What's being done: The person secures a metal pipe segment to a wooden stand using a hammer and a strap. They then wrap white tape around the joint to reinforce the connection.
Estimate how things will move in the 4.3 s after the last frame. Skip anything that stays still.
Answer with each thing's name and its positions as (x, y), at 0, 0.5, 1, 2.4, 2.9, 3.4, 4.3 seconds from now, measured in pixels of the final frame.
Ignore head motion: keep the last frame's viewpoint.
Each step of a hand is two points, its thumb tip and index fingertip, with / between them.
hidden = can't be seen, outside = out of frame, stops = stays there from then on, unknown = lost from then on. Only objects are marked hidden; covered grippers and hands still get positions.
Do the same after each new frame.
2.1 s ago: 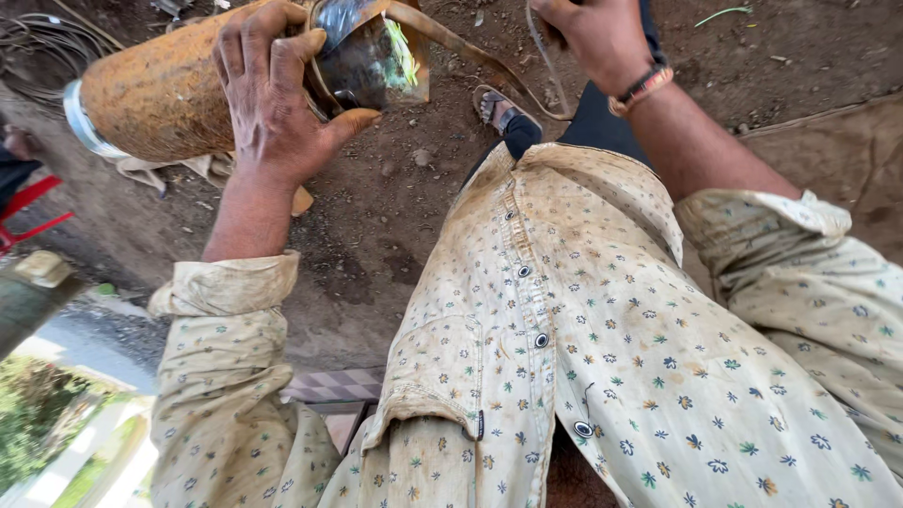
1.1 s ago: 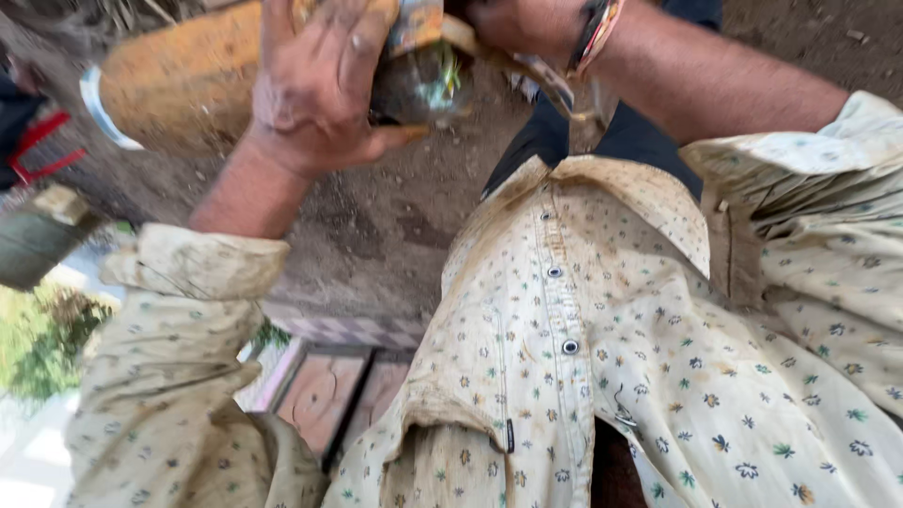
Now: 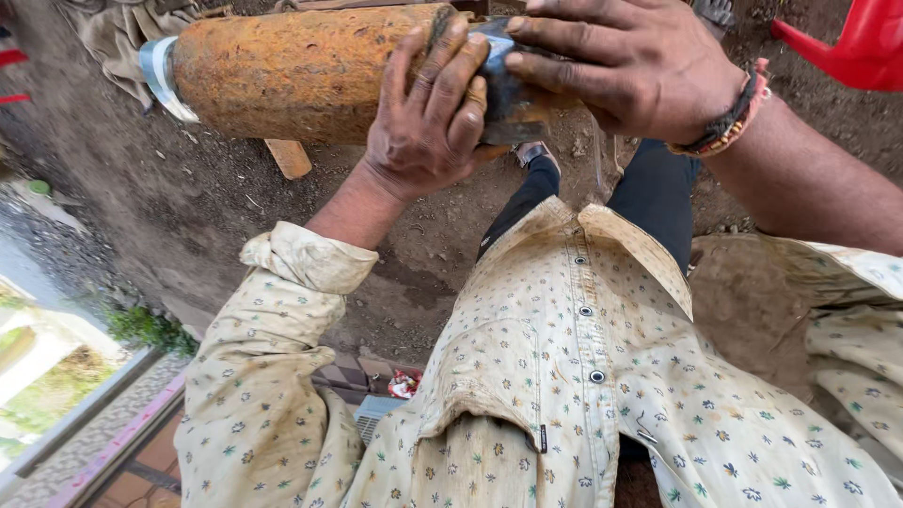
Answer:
left hand: (487, 112)/(473, 89) (511, 131)/(500, 76) (440, 199)/(412, 104) (501, 208)/(495, 196) (473, 207)/(474, 201) (430, 220)/(436, 224) (423, 181)/(434, 188)
right hand: (559, 85)/(520, 50) (591, 96)/(537, 58) (407, 198)/(378, 145) (900, 106)/outside (734, 38)/(723, 3) outside (734, 48)/(750, 15)

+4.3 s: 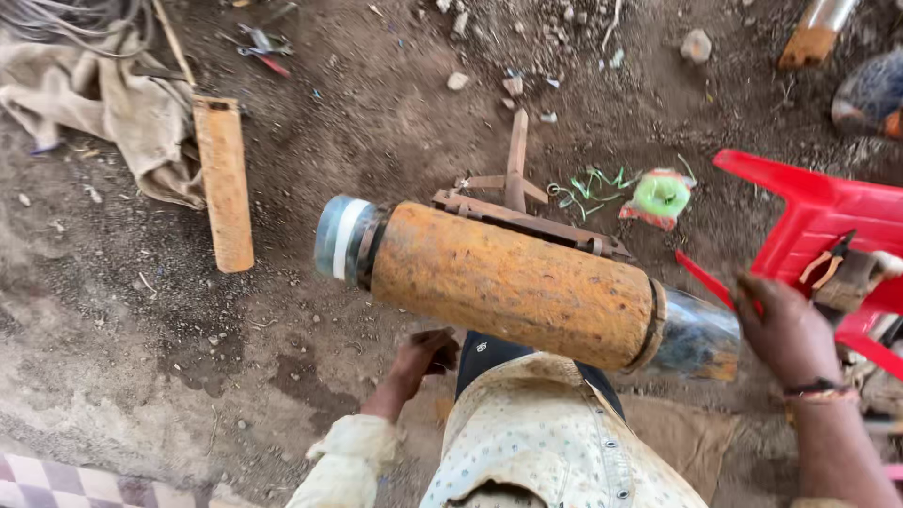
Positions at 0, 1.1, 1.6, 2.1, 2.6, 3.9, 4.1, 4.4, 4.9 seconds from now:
crumpled brown rag: hidden (522, 499) (522, 499) (522, 499) (522, 499) (532, 494) outside outside outside
left hand: (452, 330)/(456, 336) outside outside outside outside outside/(543, 485) outside/(522, 506) outside outside

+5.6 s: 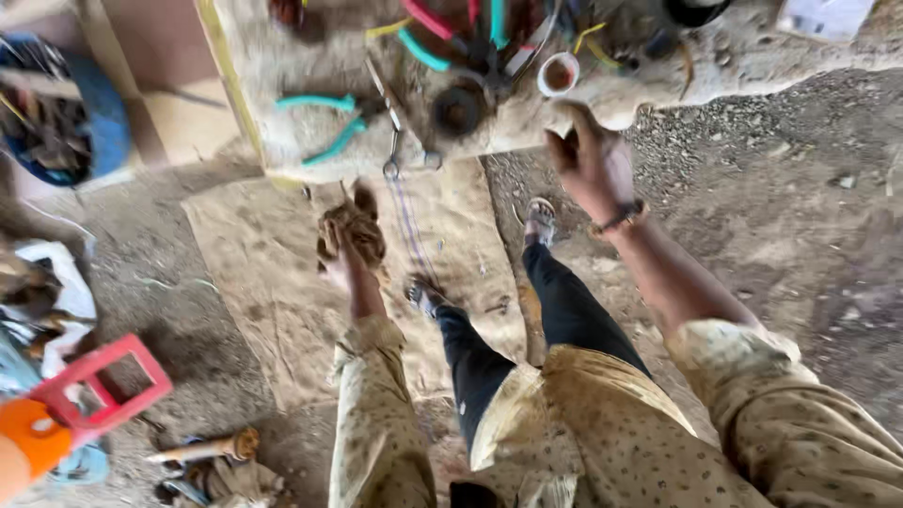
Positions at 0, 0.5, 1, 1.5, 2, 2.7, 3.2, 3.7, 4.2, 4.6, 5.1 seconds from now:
white tape roll: (559, 73) (605, 230) outside outside outside outside outside outside outside outside outside
crumpled brown rag: (353, 233) (397, 236) hidden hidden hidden hidden hidden hidden hidden hidden hidden
left hand: (339, 226)/(349, 214) (486, 235)/(488, 214) outside outside outside outside outside outside outside outside outside
right hand: (533, 129)/(537, 97) (593, 242)/(580, 223) outside outside outside outside outside outside outside outside outside

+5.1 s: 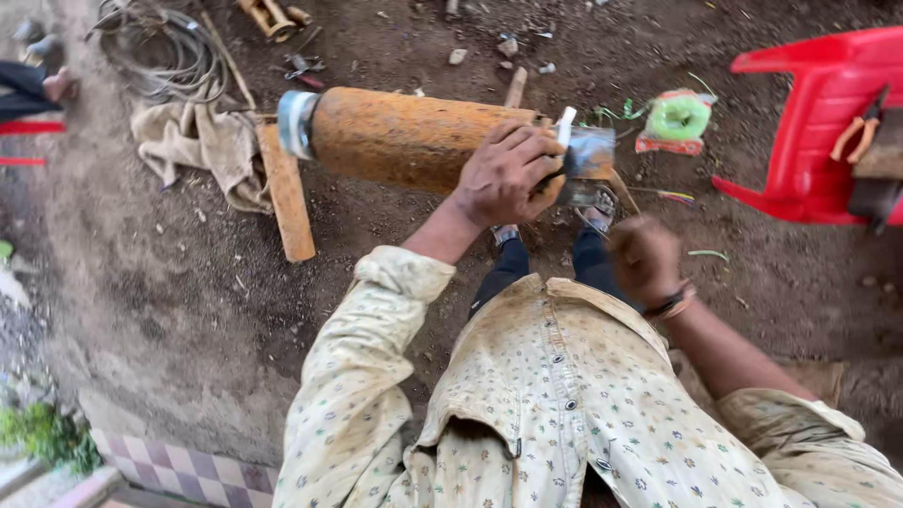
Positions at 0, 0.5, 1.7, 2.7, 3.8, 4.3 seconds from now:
white tape roll: (567, 121) (551, 124) (554, 247) (584, 95) (588, 98) (571, 109)
left hand: (557, 181)/(554, 165) (537, 220)/(547, 169) (551, 187)/(568, 159) (558, 186)/(567, 169) (553, 210)/(583, 116) (538, 210)/(572, 110)
right hand: (606, 233)/(608, 230) (559, 136)/(540, 121) (540, 265)/(540, 253) (571, 107)/(574, 98) (597, 159)/(584, 148) (600, 100)/(590, 76)

